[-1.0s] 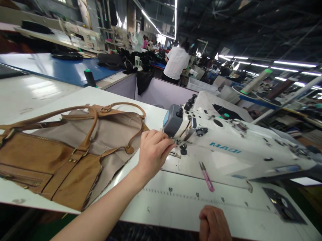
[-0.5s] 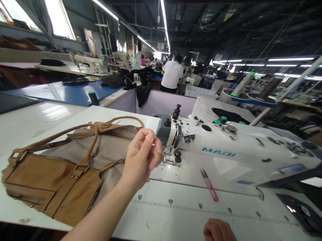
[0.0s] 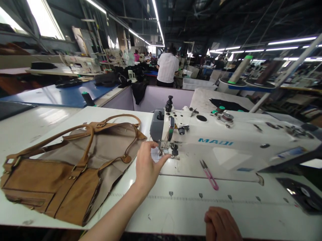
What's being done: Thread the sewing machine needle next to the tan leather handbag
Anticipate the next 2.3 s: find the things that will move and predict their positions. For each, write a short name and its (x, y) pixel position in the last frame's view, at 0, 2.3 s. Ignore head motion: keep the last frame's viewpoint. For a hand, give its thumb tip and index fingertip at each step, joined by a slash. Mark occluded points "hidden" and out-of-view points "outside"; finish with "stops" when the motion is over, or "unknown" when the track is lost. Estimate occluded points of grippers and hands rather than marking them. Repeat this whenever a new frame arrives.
left hand: (167, 151)/(159, 147) (154, 211)/(159, 214)
right hand: (213, 217)/(207, 221) (223, 208)/(222, 195)

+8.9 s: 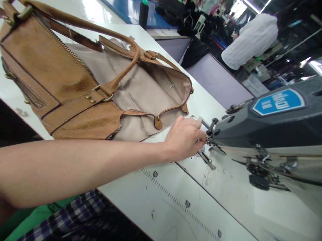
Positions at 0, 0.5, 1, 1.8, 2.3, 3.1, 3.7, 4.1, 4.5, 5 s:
pink thread snips: hidden hidden outside (240, 221) (219, 205) (234, 176) (236, 178) stops
thin sewing thread: hidden hidden (214, 194) (217, 191) (215, 192) (203, 140) (206, 140) stops
left hand: (201, 140)/(202, 144) (202, 140)/(202, 144) (221, 198)/(215, 192) (217, 189)/(211, 187) (218, 190)/(209, 186) (199, 140)/(200, 144) stops

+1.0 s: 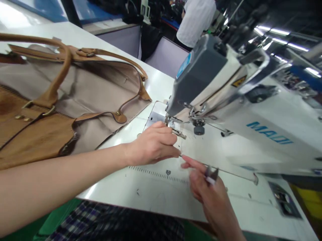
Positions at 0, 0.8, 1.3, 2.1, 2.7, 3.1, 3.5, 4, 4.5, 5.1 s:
pink thread snips: (210, 177) (204, 166) (187, 162) (204, 138) (207, 138) stops
thin sewing thread: (180, 155) (180, 152) (178, 153) (166, 118) (167, 117) (168, 117) stops
left hand: (180, 155)/(179, 154) (178, 150)/(177, 152) (178, 151)/(175, 151) (163, 120)/(165, 122) (163, 120)/(165, 122) (163, 120)/(166, 123) (163, 119)/(166, 121) (163, 120)/(166, 122) (165, 121)/(167, 122) (166, 120)/(169, 121)
right hand: (192, 167)/(187, 157) (193, 166)/(193, 158) (179, 156)/(180, 151) (198, 134)/(202, 135) (199, 137)/(202, 135) (199, 136)/(202, 135) (199, 136)/(202, 134) stops

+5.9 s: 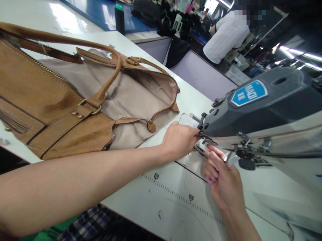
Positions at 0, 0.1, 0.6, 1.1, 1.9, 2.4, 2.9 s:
pink thread snips: (224, 163) (220, 159) (214, 155) (213, 157) (237, 206) (228, 192) (221, 158)
thin sewing thread: (201, 137) (200, 137) (200, 139) (199, 139) (212, 183) (208, 169) (194, 138)
left hand: (198, 137)/(195, 139) (197, 137)/(195, 139) (194, 137)/(195, 140) (195, 137)/(196, 140) (209, 181)/(200, 181) (205, 166)/(200, 171) (188, 138)/(190, 142)
right hand: (211, 152)/(211, 148) (206, 147)/(208, 147) (201, 138)/(209, 152) (199, 142)/(206, 153) (218, 186)/(213, 196) (216, 184)/(214, 173) (212, 153)/(212, 154)

